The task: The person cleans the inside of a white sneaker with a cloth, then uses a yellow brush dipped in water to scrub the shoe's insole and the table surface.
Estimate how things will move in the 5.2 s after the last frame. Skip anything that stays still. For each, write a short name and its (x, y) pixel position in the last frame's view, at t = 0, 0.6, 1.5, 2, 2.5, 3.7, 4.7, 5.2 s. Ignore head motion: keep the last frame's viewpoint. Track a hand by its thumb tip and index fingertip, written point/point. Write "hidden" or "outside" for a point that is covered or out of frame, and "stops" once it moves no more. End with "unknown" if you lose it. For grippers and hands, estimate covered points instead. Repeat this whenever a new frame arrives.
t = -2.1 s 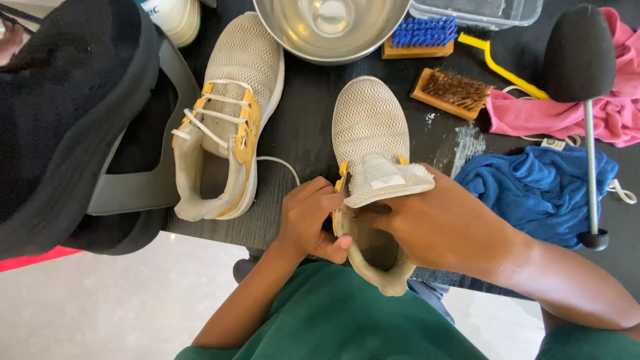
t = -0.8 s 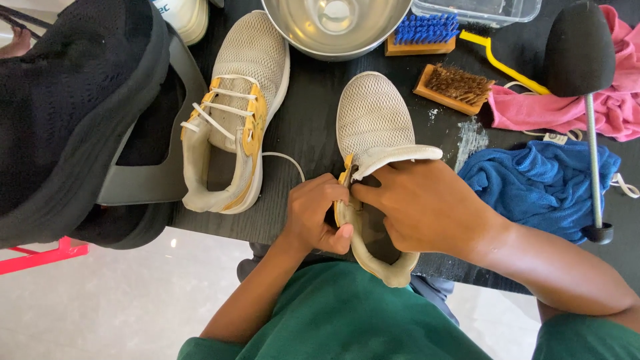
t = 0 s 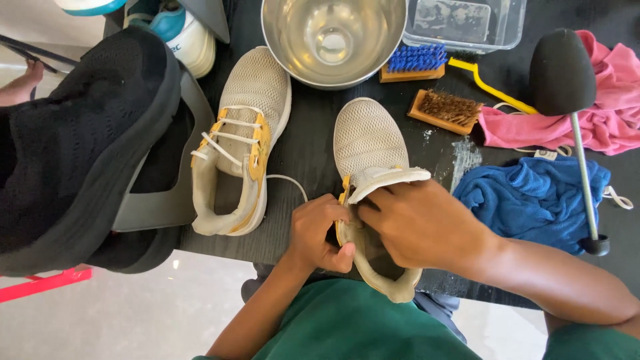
white and yellow sneaker without laces: (375, 190) (373, 190) (374, 188) (373, 188) (373, 190) (380, 194) (378, 209) (396, 193)
left hand: (353, 243)/(347, 225) (352, 242)/(345, 224) (351, 240)/(340, 224) (370, 249)/(349, 218) (351, 240)/(338, 218) (338, 228)/(331, 202) (348, 264)/(319, 209) (351, 253)/(333, 194)
right hand: (384, 223)/(374, 214) (376, 217)/(365, 212) (382, 216)/(375, 205) (367, 219)/(364, 194) (381, 236)/(372, 203) (412, 269)/(368, 246) (404, 205)/(389, 179) (401, 249)/(351, 217)

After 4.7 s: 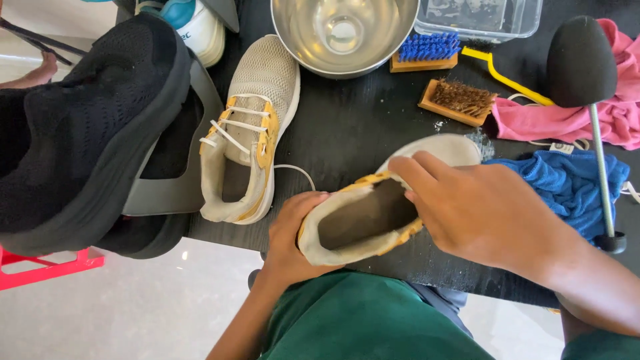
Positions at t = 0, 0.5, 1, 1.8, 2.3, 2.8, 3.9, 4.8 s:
white and yellow sneaker without laces: (385, 200) (403, 184) (404, 185) (406, 187) (404, 179) (401, 177) (410, 180) (405, 188)
left hand: (354, 255)/(325, 199) (357, 244)/(340, 184) (360, 243)/(338, 186) (367, 255)/(338, 191) (364, 251)/(336, 192) (363, 243)/(334, 191) (371, 245)/(341, 191) (374, 257)/(338, 207)
right hand: (412, 196)/(397, 170) (408, 241)/(357, 207) (348, 228)/(349, 214) (350, 231)/(346, 212) (355, 236)/(359, 226) (350, 229)/(349, 211) (370, 245)/(339, 229) (379, 246)/(355, 243)

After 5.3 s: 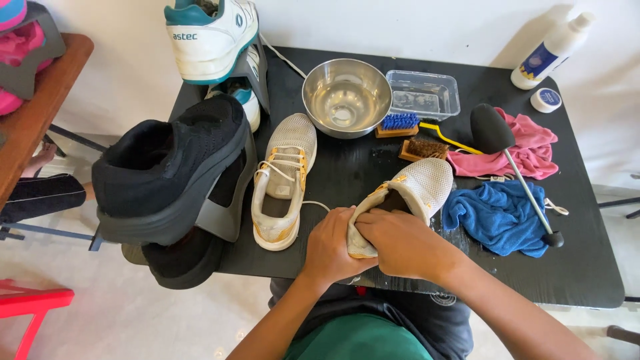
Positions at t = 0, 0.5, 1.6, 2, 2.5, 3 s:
white and yellow sneaker without laces: (403, 200) (407, 194) (402, 191) (401, 194) (405, 186) (410, 194)
left hand: (385, 252)/(357, 214) (383, 250)/(357, 208) (354, 228)/(351, 209) (375, 249)/(349, 208) (381, 246)/(357, 201) (382, 248)/(358, 203)
right hand: (394, 248)/(366, 242) (386, 239)/(380, 244) (407, 208)/(397, 214) (393, 211)/(399, 217) (404, 210)/(412, 210) (394, 235)/(393, 214)

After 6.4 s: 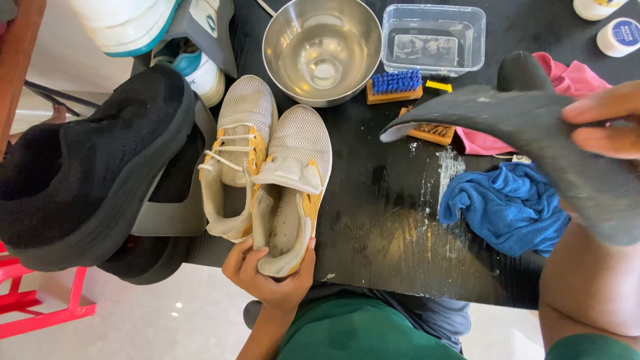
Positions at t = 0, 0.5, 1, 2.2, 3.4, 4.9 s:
dark grey insole: (530, 135) (399, 203) (381, 200) (385, 203) stops
yellow long-handled brush: (440, 86) (440, 86) (440, 86) (459, 105) (475, 90) (481, 101)
brown-bristled wooden brush: (430, 130) (430, 130) (430, 130) (430, 130) (430, 130) (481, 98)
left hand: (311, 238)/(263, 249) (357, 306)/(355, 292) (373, 284)/(361, 285) (394, 235)/(379, 199) (331, 134)/(333, 90) (417, 75)/(413, 84)
right hand: (562, 137)/(572, 114) (435, 235)/(416, 230) (393, 281)/(376, 231) (484, 121)/(477, 101) (491, 107)/(487, 106) (460, 127)/(499, 105)

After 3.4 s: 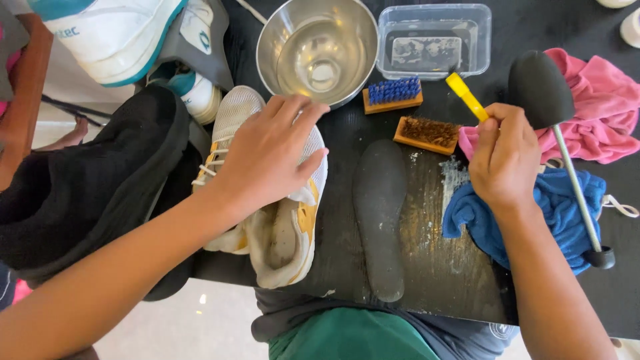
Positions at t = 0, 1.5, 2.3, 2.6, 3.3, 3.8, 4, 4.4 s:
yellow long-handled brush: (472, 102) (508, 101) (505, 103) (439, 161) (468, 133) (458, 140) (459, 143) (477, 140)
steel bowl: (317, 51) (317, 51) (314, 50) (314, 51) (324, 55) (348, 87) (358, 100) (365, 107)
blue-bristled wooden brush: (393, 95) (393, 95) (393, 95) (432, 113) (448, 98) (441, 101) (442, 102) (448, 101)
brown-bristled wooden brush: (427, 134) (478, 109) stops
left hand: (320, 155)/(319, 111) (412, 85)/(408, 94) (343, 115)/(333, 91) (338, 108)/(329, 107) (324, 119)/(313, 126) (338, 148)/(336, 154) (342, 160)/(345, 163) (349, 166)/(352, 169)
right hand: (491, 119)/(488, 116) (462, 136)/(503, 112) (462, 128)/(503, 108) (419, 161)/(419, 128) (469, 133)/(455, 116) (465, 133)/(452, 117) (465, 133)/(453, 117) (472, 126)/(467, 119)

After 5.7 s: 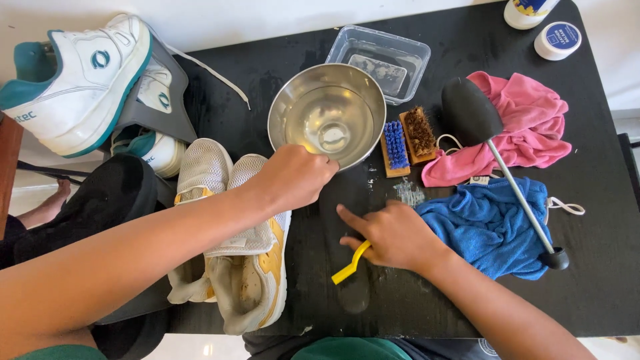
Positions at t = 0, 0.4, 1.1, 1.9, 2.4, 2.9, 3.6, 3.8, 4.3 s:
dark grey insole: (345, 235) (348, 255) (335, 276) stops
yellow long-handled brush: (355, 260) (349, 263) (393, 151) (341, 105) (350, 132) (351, 118) (349, 110) (368, 64) (387, 35)
left hand: (319, 171)/(319, 175) (319, 171)/(318, 175) (320, 259)/(334, 201) (368, 245)/(356, 205) (362, 219)/(348, 180) (365, 224)/(354, 183) (365, 228)/(358, 189) (359, 226)/(346, 193) (355, 226)/(345, 210)
right hand: (344, 239)/(342, 216) (341, 248)/(341, 233) (419, 170)/(415, 157) (375, 116)/(363, 99) (377, 133)/(361, 123) (384, 119)/(368, 111) (384, 111)/(370, 106) (409, 75)/(396, 66) (412, 69)/(417, 76)

